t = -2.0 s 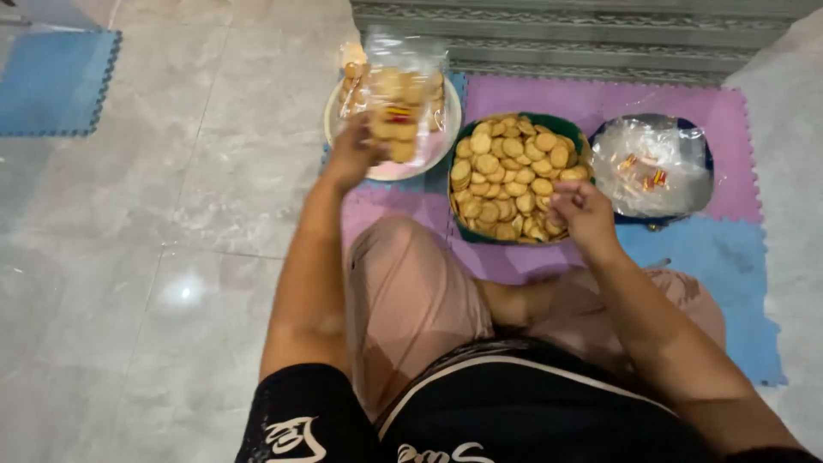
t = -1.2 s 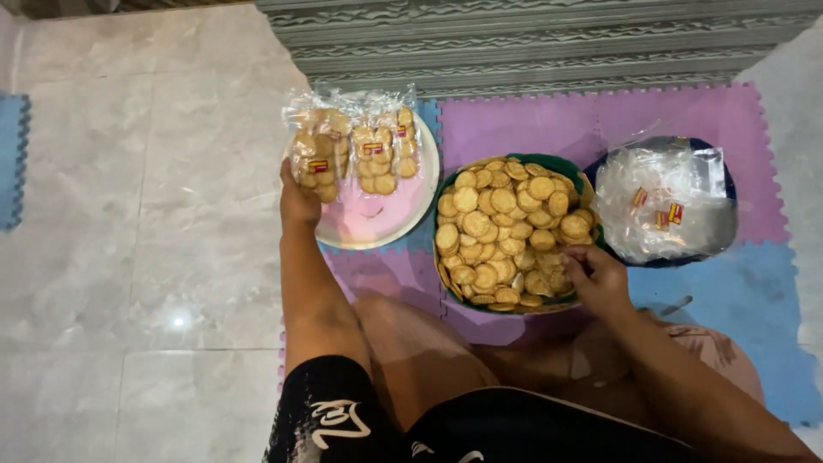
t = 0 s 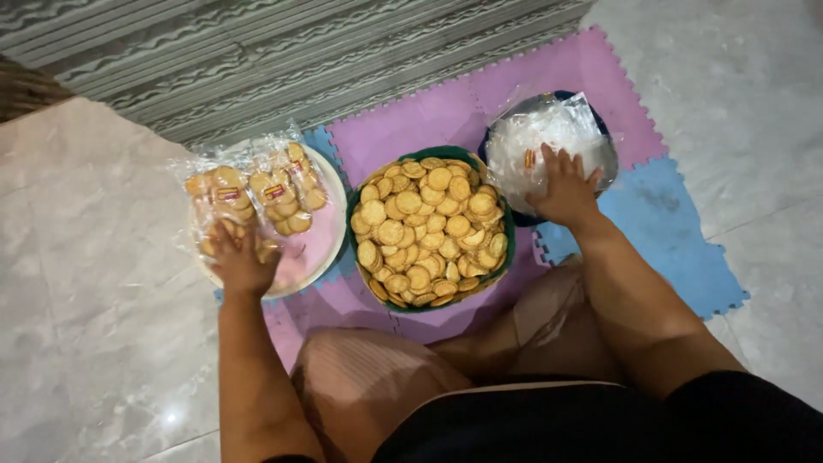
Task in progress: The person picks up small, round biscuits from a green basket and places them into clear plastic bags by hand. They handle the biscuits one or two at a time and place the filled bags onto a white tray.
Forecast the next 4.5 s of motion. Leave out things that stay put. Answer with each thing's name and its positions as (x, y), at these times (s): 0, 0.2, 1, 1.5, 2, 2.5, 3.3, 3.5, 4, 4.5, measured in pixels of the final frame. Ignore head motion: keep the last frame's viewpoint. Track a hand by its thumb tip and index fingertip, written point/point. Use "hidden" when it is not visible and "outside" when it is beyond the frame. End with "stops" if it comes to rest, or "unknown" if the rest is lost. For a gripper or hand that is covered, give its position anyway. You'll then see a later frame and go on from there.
clear plastic bag with red label: hidden (545, 145) (547, 146) (429, 236) (420, 297) (429, 282) (402, 253) (408, 257) (413, 263) (429, 275)
left hand: (280, 251)/(251, 221) (331, 260)/(301, 222) (450, 250)/(439, 217) (458, 274)/(401, 199) (392, 260)/(436, 237) (429, 289)/(450, 242) (363, 227)/(408, 214) (368, 231)/(415, 214) (380, 234)/(417, 227) (400, 242)/(442, 245)
right hand: (527, 194)/(546, 147) (524, 189)/(538, 151) (561, 148)/(564, 141) (444, 259)/(447, 252) (437, 259)/(428, 232) (455, 263)/(456, 257) (458, 224)/(463, 213) (465, 235)/(468, 215) (473, 204)/(465, 195) (469, 208)/(464, 193)

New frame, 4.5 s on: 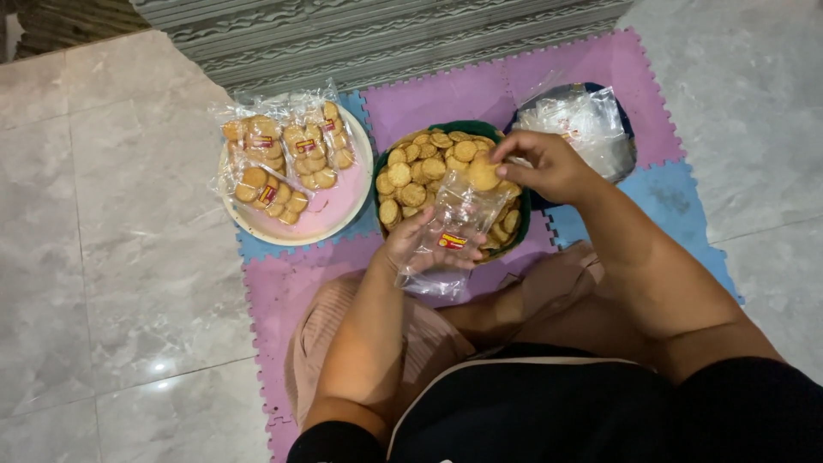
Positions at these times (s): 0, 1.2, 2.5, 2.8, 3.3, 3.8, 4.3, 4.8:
clear plastic bag with red label: (451, 238) (453, 220) (441, 213) (444, 218) (436, 208) (419, 195) (424, 195) (426, 201)
small round biscuit: (484, 174) (442, 207) (429, 202) (434, 206) (425, 200) (401, 187) (409, 188) (414, 195)
left hand: (426, 203)/(466, 209) (454, 218)/(448, 210) (445, 215)/(439, 203) (446, 221)/(440, 209) (432, 210)/(428, 199) (419, 194)/(411, 188) (424, 193)/(414, 187) (428, 202)/(420, 194)
right hand: (498, 174)/(495, 160) (445, 188)/(437, 174) (484, 189)/(485, 183) (492, 173)/(493, 158) (502, 150)/(504, 138) (478, 219)/(474, 199) (473, 236)/(473, 216) (494, 213)/(487, 206)

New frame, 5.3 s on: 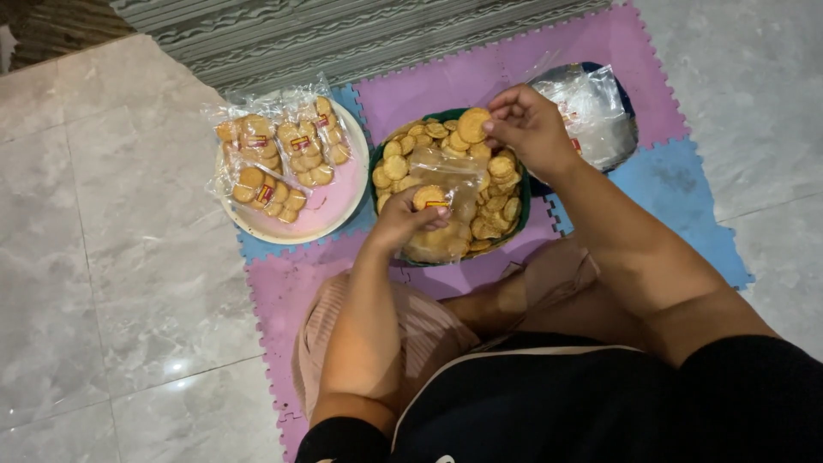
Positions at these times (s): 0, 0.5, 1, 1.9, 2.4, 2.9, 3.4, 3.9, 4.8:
clear plastic bag with red label: (442, 206) (444, 212) (445, 214) (451, 218) (448, 211) (449, 176) (421, 142) (416, 140) (431, 160)
small round biscuit: (430, 198) (434, 203) (434, 205) (439, 218) (437, 220) (403, 188) (370, 157) (365, 153) (380, 174)
small round biscuit: (475, 125) (461, 178) (463, 193) (464, 213) (461, 218) (461, 211) (387, 175) (380, 173) (395, 196)
left hand: (443, 209)/(438, 196) (444, 216)/(443, 200) (442, 221)/(438, 198) (450, 208)/(449, 203) (455, 208)/(454, 201) (446, 213)/(446, 200) (380, 172)/(386, 164) (360, 165)/(366, 167) (388, 177)/(380, 166)
right hand: (482, 125)/(492, 104) (465, 182)/(454, 171) (473, 195)/(461, 183) (458, 196)/(458, 182) (439, 188)/(449, 176) (451, 140)/(455, 137) (490, 114)/(487, 106) (455, 259)/(456, 253) (469, 256)/(462, 257)

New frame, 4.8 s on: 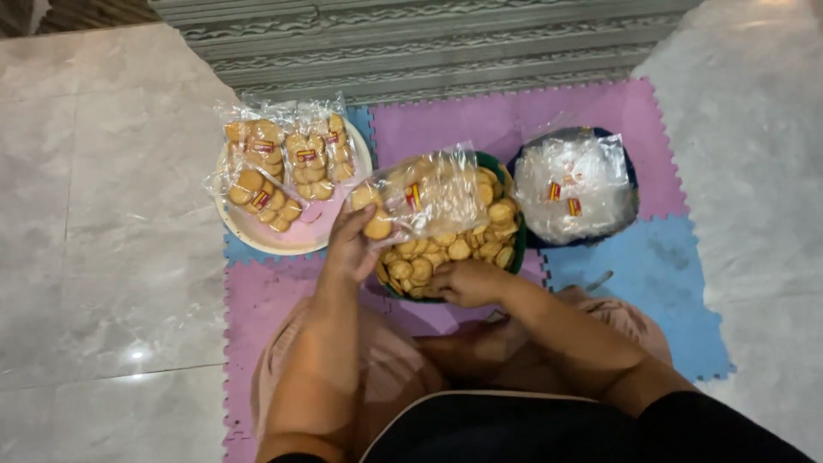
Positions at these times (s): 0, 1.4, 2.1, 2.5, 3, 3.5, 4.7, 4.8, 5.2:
clear plastic bag with red label: (418, 195) (425, 205) (436, 216) (442, 217) (450, 213) (449, 218) (405, 190) (410, 193) (418, 194)
small round biscuit: (365, 201) (372, 204) (392, 214) (396, 217) (407, 217) (403, 221) (360, 213) (365, 215) (369, 212)
small round biscuit: (377, 225) (383, 228) (402, 238) (407, 241) (419, 240) (420, 243) (381, 231) (387, 234) (390, 231)
small round biscuit: hidden (488, 181) (435, 224) (431, 221) (438, 214) (433, 219) (378, 198) (385, 201) (389, 199)
left hand: (372, 205)/(367, 192) (379, 215)/(372, 199) (406, 230)/(396, 211) (414, 234)/(401, 214) (426, 241)/(416, 226) (412, 226)/(412, 220) (374, 214)/(372, 211) (383, 212)/(381, 209) (387, 215)/(383, 206)
right hand: (444, 293)/(437, 293) (492, 190)/(505, 172) (464, 238)/(453, 214) (456, 236)/(452, 221) (454, 221)/(457, 212) (457, 225)/(454, 215) (456, 227)/(456, 220) (457, 228)/(455, 219) (495, 196)/(499, 177)

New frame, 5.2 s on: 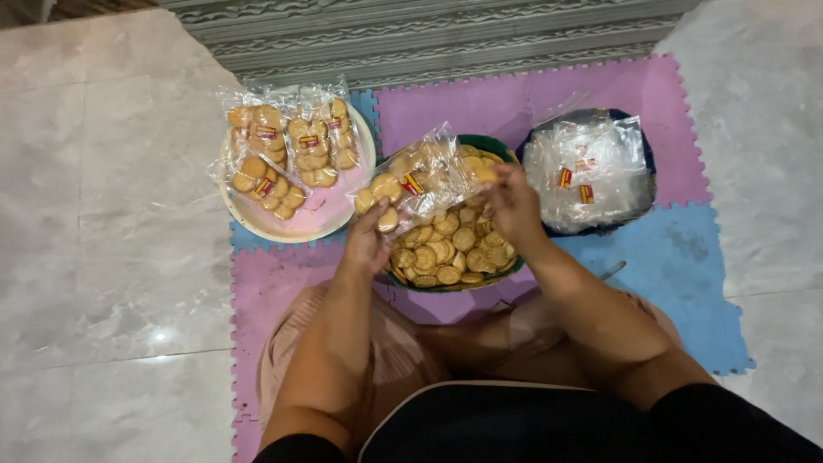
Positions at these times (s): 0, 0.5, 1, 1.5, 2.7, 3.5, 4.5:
clear plastic bag with red label: (415, 183) (433, 197) (438, 205) (442, 207) (445, 211) (445, 220) (400, 186)
small round biscuit: (366, 201) (380, 203) (388, 204) (393, 207) (397, 213) (395, 216) (353, 203)
small round biscuit: (387, 220) (396, 225) (404, 227) (409, 230) (411, 234) (406, 242) (372, 224)
small round biscuit: (386, 188) (404, 196) (415, 200) (420, 203) (423, 205) (423, 212) (372, 188)
small round biscuit: (484, 171) (489, 174) (466, 213) (459, 215) (438, 223) (426, 233) (386, 208)
left hand: (384, 204)/(380, 195) (400, 209)/(397, 201) (406, 212)/(406, 205) (411, 215)/(409, 206) (419, 220)/(414, 208) (420, 226)/(415, 215) (369, 203)/(370, 197)
right hand: (492, 184)/(497, 165) (495, 178)/(507, 162) (463, 225)/(457, 194) (466, 231)/(464, 195) (467, 224)/(461, 212) (477, 247)/(452, 218) (438, 281)/(437, 271)

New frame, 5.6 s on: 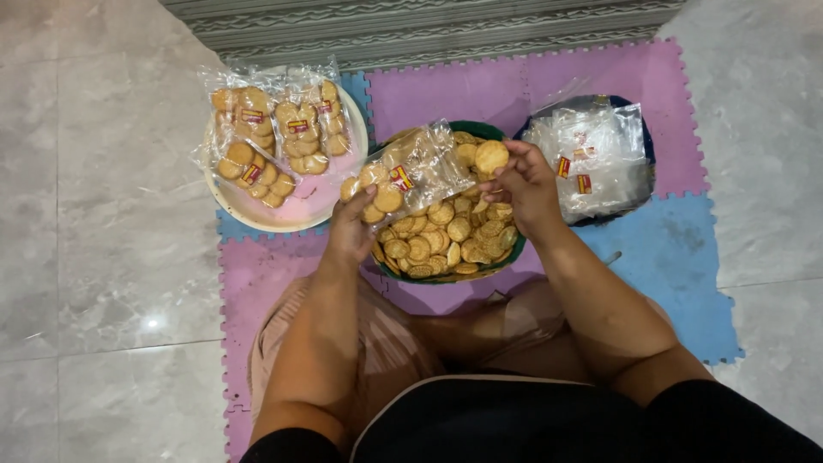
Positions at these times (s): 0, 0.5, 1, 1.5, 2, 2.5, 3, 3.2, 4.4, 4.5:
clear plastic bag with red label: (405, 176) (409, 178) (422, 193) (425, 199) (428, 200) (429, 198) (436, 188) (440, 178) (439, 215) (446, 219)
small round biscuit: (351, 189) (355, 189) (369, 193) (375, 196) (377, 196) (378, 195) (388, 182) hidden hidden hidden
small round biscuit: (372, 212) (373, 212) (383, 217) (388, 222) (390, 221) (391, 219) (393, 207) hidden hidden hidden
small round biscuit: (373, 176) (378, 177) (394, 185) (402, 190) (405, 189) (406, 188) (412, 180) hidden hidden hidden
small round biscuit: (387, 197) (390, 199) (401, 208) (407, 212) (409, 212) (410, 211) (417, 201) hidden hidden hidden
small round biscuit: (491, 157) (496, 152) (471, 172) (449, 205) (444, 206) (441, 202) (447, 195) (447, 197) (448, 210) (454, 213)
left hand: (373, 191)/(373, 187) (377, 189)/(375, 184) (393, 195)/(388, 185) (398, 201)/(393, 193) (400, 199)/(394, 192) (403, 199)/(397, 190) (374, 179)/(367, 175) (368, 228)/(434, 236) (432, 236)/(433, 210) (436, 242)/(438, 217)
right hand: (498, 168)/(507, 146) (510, 158)/(508, 150) (479, 176)/(487, 155) (453, 217)/(452, 180) (454, 226)/(449, 186) (451, 220)/(452, 190) (453, 207)/(463, 201) (456, 198)/(465, 193) (466, 217)/(462, 199) (467, 219)/(463, 202)

